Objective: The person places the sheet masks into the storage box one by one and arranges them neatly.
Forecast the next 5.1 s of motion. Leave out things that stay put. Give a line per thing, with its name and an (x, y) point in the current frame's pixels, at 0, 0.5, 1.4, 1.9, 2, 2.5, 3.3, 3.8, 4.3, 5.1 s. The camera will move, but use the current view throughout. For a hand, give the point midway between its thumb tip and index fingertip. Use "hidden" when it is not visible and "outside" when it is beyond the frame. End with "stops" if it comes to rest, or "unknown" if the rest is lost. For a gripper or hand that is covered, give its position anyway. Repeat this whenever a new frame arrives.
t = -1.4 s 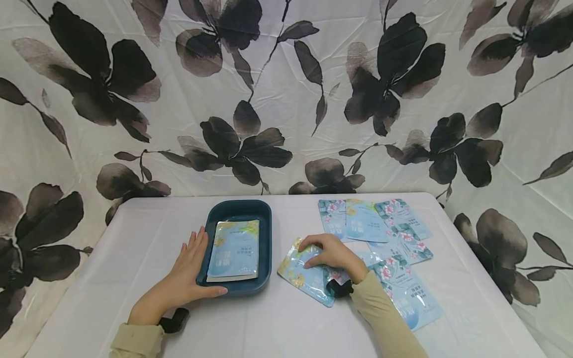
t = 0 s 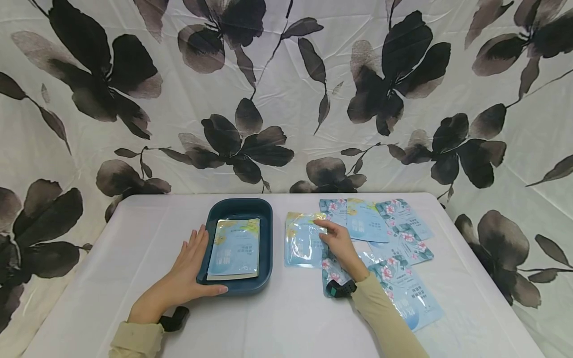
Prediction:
blue sheet mask with yellow flowers: (305, 240) (307, 233) (306, 227) (299, 225) (295, 226) (268, 230) (240, 234) (234, 242) stops
right hand: (308, 227) (313, 223) (316, 217) (307, 217) (302, 217) (277, 217) (250, 217) (241, 223) stops

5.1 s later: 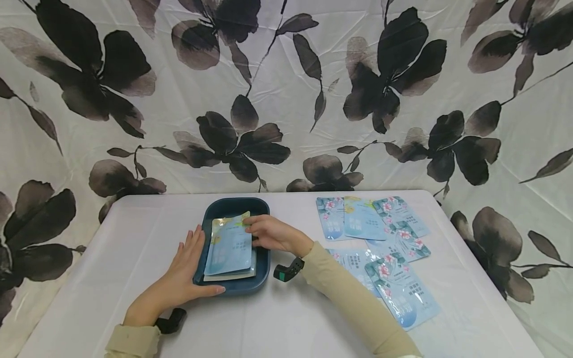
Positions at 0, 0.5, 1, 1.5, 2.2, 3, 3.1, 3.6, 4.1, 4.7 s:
blue sheet mask with yellow flowers: (364, 218) (364, 218) (364, 218) (364, 218) (364, 218) (364, 218) (364, 218) (360, 218) (348, 219) (347, 220)
right hand: (236, 225) (237, 221) (244, 210) (279, 194) (345, 184) (361, 205) (356, 206) (341, 212) (331, 214) (333, 214)

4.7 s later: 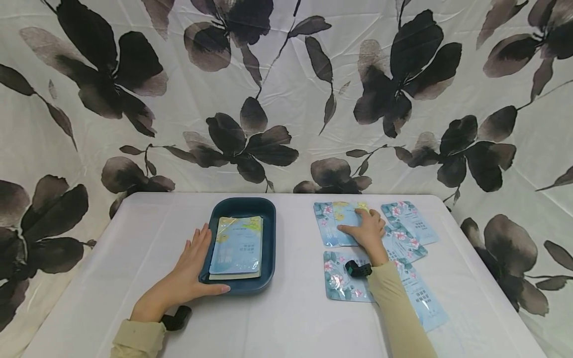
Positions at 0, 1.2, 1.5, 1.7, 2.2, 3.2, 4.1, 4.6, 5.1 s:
blue sheet mask with yellow flowers: (355, 223) (350, 225) (343, 225) (340, 224) (328, 224) (299, 222) (257, 233) (240, 239) (234, 243)
right hand: (339, 216) (342, 220) (337, 220) (334, 220) (323, 219) (300, 219) (264, 231) (248, 233) (238, 240)

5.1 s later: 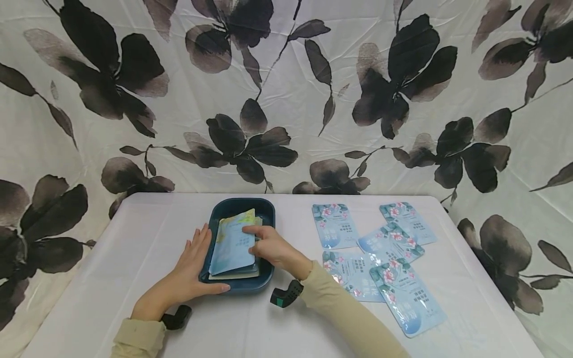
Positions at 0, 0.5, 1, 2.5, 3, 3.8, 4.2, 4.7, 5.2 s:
right hand: (237, 240) (241, 239) (238, 237) (303, 196) (335, 200) (327, 218) stops

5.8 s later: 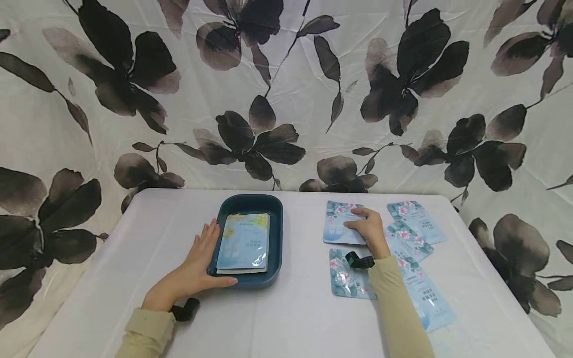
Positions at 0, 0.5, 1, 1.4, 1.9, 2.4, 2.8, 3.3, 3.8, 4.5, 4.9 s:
blue sheet mask with pink flowers: (345, 222) (337, 221) (325, 217) (315, 213) (303, 214) (282, 222) (266, 229) (251, 235) (243, 239) stops
right hand: (339, 216) (336, 216) (326, 212) (317, 208) (304, 209) (286, 217) (272, 224) (257, 228) (248, 231) (250, 229) (250, 226)

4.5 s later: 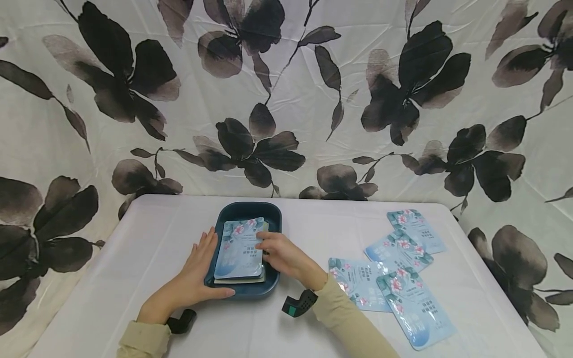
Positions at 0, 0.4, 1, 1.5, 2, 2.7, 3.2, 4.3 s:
blue sheet mask with pink flowers: (362, 284) (362, 284) (362, 284) (362, 284) (362, 284) (362, 284) (360, 287) (333, 264)
right hand: (248, 238) (248, 235) (247, 233) (255, 235) (290, 218) (331, 251) (332, 259) (322, 235)

